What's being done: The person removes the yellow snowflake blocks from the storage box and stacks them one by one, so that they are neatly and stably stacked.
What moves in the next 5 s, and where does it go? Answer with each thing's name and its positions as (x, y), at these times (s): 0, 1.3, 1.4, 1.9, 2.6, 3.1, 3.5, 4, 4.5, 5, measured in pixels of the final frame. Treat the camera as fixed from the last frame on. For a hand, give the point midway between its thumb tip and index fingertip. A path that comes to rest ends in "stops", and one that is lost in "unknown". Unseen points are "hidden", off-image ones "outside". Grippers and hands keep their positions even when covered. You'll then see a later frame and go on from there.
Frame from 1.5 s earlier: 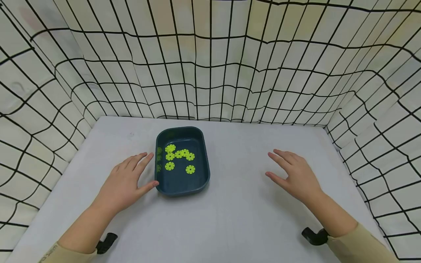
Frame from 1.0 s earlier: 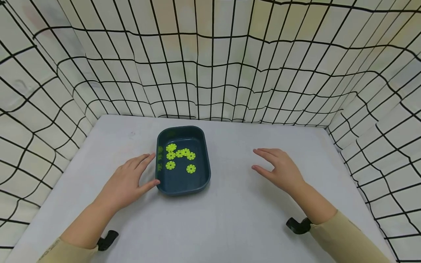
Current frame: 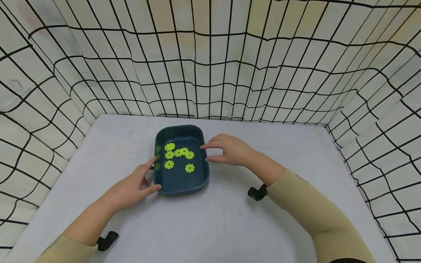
yellow snowflake block: (189, 168) (189, 168) (189, 168) (188, 168) (189, 168) (190, 164) (187, 162) (191, 151) (211, 147) (231, 160)
right hand: (196, 155) (181, 167) (180, 168) (180, 169) (182, 169) (180, 166) (176, 164) (180, 153) (201, 149) (221, 160)

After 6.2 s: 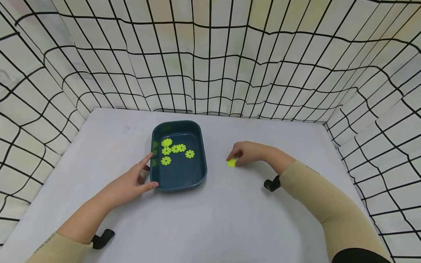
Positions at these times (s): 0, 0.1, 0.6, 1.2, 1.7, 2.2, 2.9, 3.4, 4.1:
right hand: (223, 163) (223, 163) (222, 161) (213, 151) (187, 145) (179, 151) (180, 155) stops

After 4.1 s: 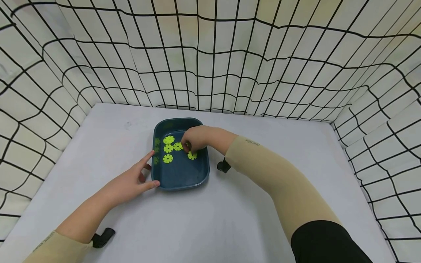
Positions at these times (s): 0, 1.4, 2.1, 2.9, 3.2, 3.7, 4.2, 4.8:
yellow snowflake block: (192, 155) (210, 143) (234, 157) (235, 161) stops
right hand: (182, 153) (199, 138) (224, 152) (226, 155) (226, 155) (226, 162) stops

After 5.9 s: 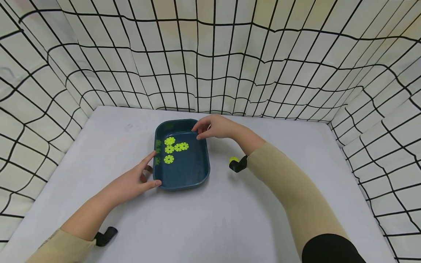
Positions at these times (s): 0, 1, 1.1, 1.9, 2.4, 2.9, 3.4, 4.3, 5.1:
yellow snowflake block: (184, 146) (184, 146) (184, 146) (184, 146) (185, 147) (184, 141) (197, 133) (231, 153) (234, 161)
right hand: (187, 135) (174, 145) (174, 145) (177, 146) (174, 145) (175, 137) (188, 130) (223, 150) (227, 157)

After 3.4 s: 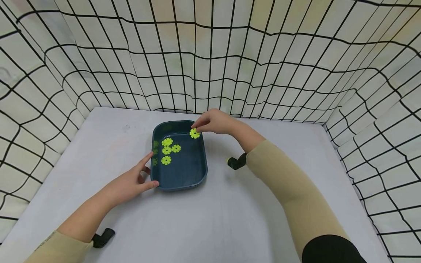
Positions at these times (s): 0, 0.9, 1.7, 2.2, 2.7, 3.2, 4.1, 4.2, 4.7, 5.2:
yellow snowflake block: (195, 134) (228, 154) (231, 162) (232, 164) (232, 163) stops
right hand: (186, 131) (220, 151) (224, 158) (224, 157) (222, 162) stops

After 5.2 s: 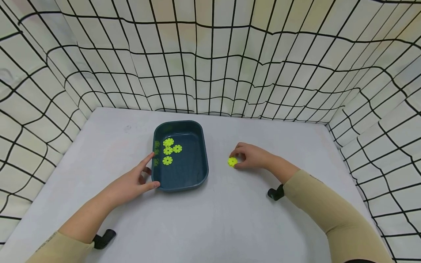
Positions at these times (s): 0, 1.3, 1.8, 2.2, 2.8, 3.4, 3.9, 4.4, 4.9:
yellow snowflake block: (168, 161) (168, 161) (168, 161) (168, 161) (168, 161) (167, 161) (173, 159) (175, 148) (182, 135)
right hand: (224, 163) (221, 156) (197, 145) (170, 144) (158, 155) (159, 162) (166, 163) (166, 151) (172, 136)

